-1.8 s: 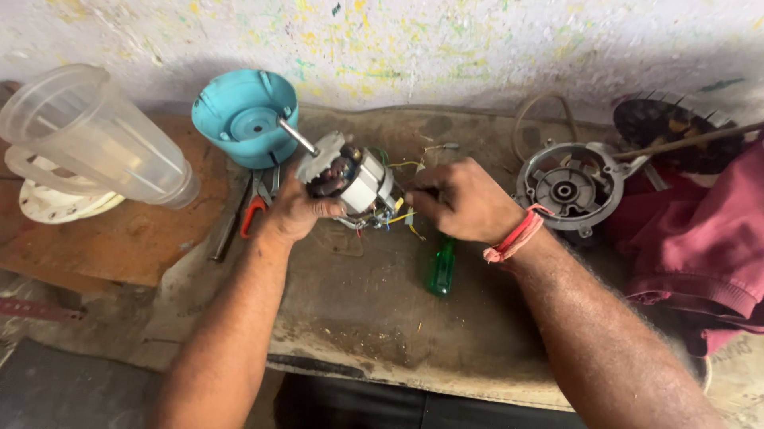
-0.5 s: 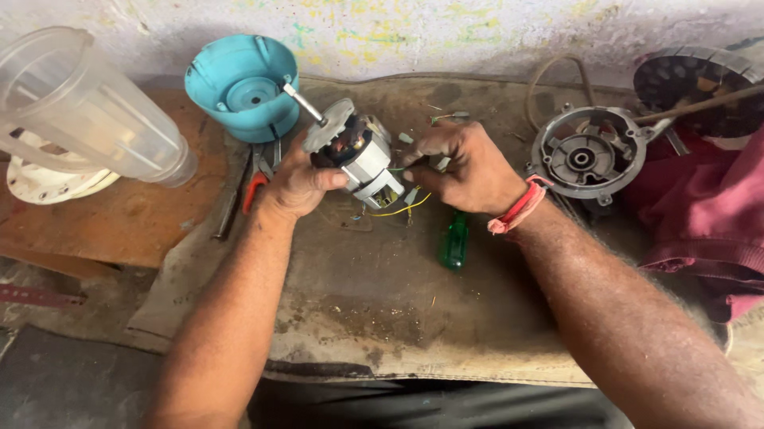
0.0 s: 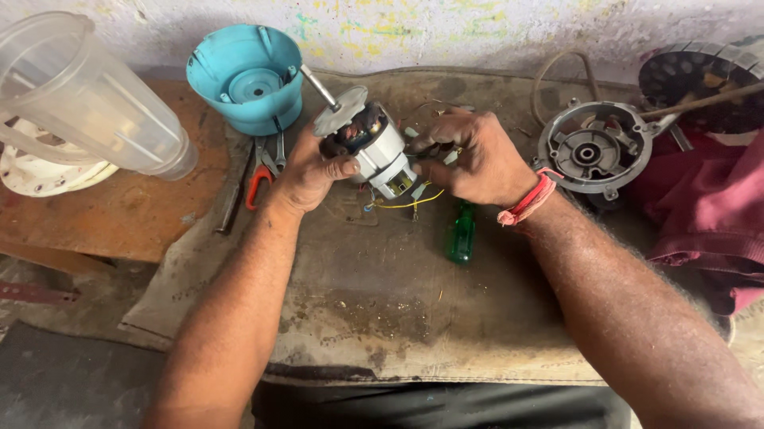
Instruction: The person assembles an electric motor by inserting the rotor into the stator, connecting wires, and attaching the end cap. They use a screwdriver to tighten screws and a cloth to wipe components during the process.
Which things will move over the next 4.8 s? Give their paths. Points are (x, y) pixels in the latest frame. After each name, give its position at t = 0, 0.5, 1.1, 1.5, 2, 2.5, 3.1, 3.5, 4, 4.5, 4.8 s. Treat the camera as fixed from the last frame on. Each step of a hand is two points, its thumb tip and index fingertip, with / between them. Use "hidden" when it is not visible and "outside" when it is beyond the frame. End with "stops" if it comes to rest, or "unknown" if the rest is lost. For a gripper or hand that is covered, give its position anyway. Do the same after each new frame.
electric motor with shaft and wires: (366, 139) (367, 138) (370, 139) (362, 142) (366, 151) (362, 144) (412, 128) (407, 135) (430, 143) (447, 139) (444, 142)
left hand: (353, 168)/(359, 100) (349, 159)/(365, 97) (364, 165)/(373, 120) (354, 173)/(367, 109) (355, 189)/(372, 105) (353, 163)/(361, 103) (430, 149)/(403, 105) (418, 177)/(391, 102) (421, 211)/(394, 100) (404, 198)/(388, 138) (398, 199)/(384, 145)
right hand: (422, 170)/(416, 151) (396, 204)/(419, 148) (395, 203)/(421, 152) (433, 166)/(444, 143) (426, 176)/(427, 163) (431, 172)/(440, 145) (439, 143)/(448, 128) (449, 152)/(445, 121) (441, 190)/(439, 103) (447, 187)/(445, 101) (444, 193)/(441, 103)

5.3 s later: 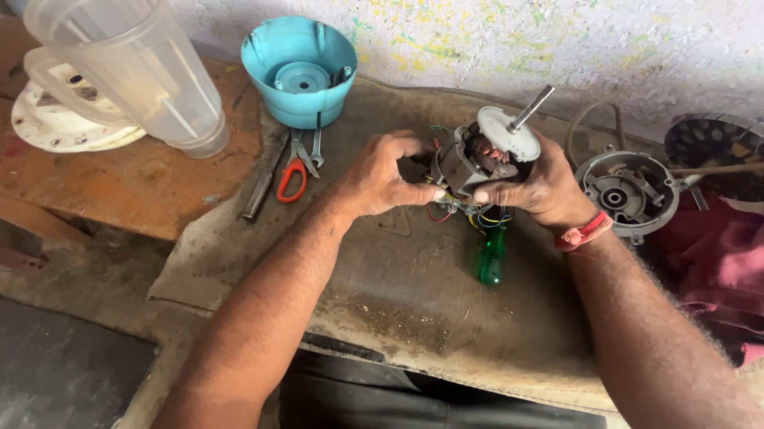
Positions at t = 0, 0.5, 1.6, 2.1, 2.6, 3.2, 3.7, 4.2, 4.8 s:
electric motor with shaft and wires: (485, 157) (479, 151) (480, 161) (481, 162) (471, 170) (473, 180) (468, 162) (474, 160) (475, 161)
left hand: (437, 199)/(430, 156) (438, 188)/(429, 155) (420, 222)/(415, 216) (433, 237)/(438, 211) (425, 227)/(472, 136) (426, 243)/(472, 138) (447, 224)/(458, 140) (466, 217)/(452, 119) (464, 217)/(452, 117)
right hand: (479, 196)/(485, 122) (475, 177)/(482, 115) (475, 210)/(483, 121) (475, 210)/(484, 120) (474, 229)/(480, 123) (495, 225)/(489, 142) (489, 205)/(492, 139) (476, 212)/(489, 129) (490, 208)/(491, 126)

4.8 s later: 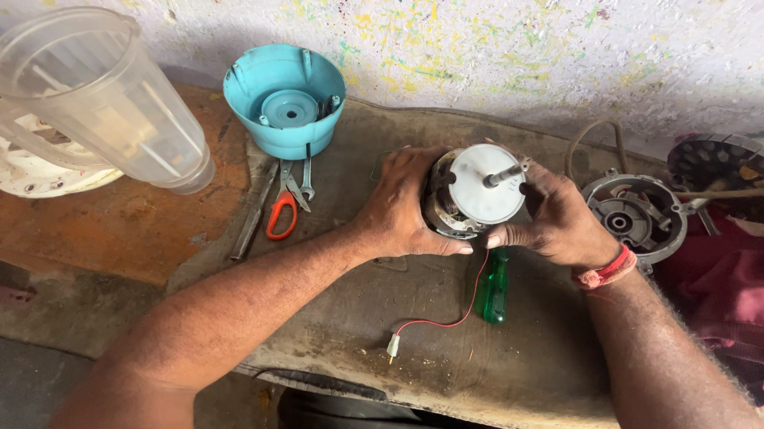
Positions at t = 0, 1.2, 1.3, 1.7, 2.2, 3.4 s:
electric motor with shaft and wires: (473, 193) (467, 163) (463, 166) (463, 163) (465, 158) (463, 165)
left hand: (463, 250)/(446, 148) (463, 229)/(441, 140) (462, 232)/(443, 136) (465, 226)/(448, 142) stops
right hand: (490, 243)/(487, 157) (460, 215)/(472, 131) (460, 218)/(472, 132) (465, 206)/(479, 125) (491, 168)/(500, 111) (479, 131)/(482, 105)

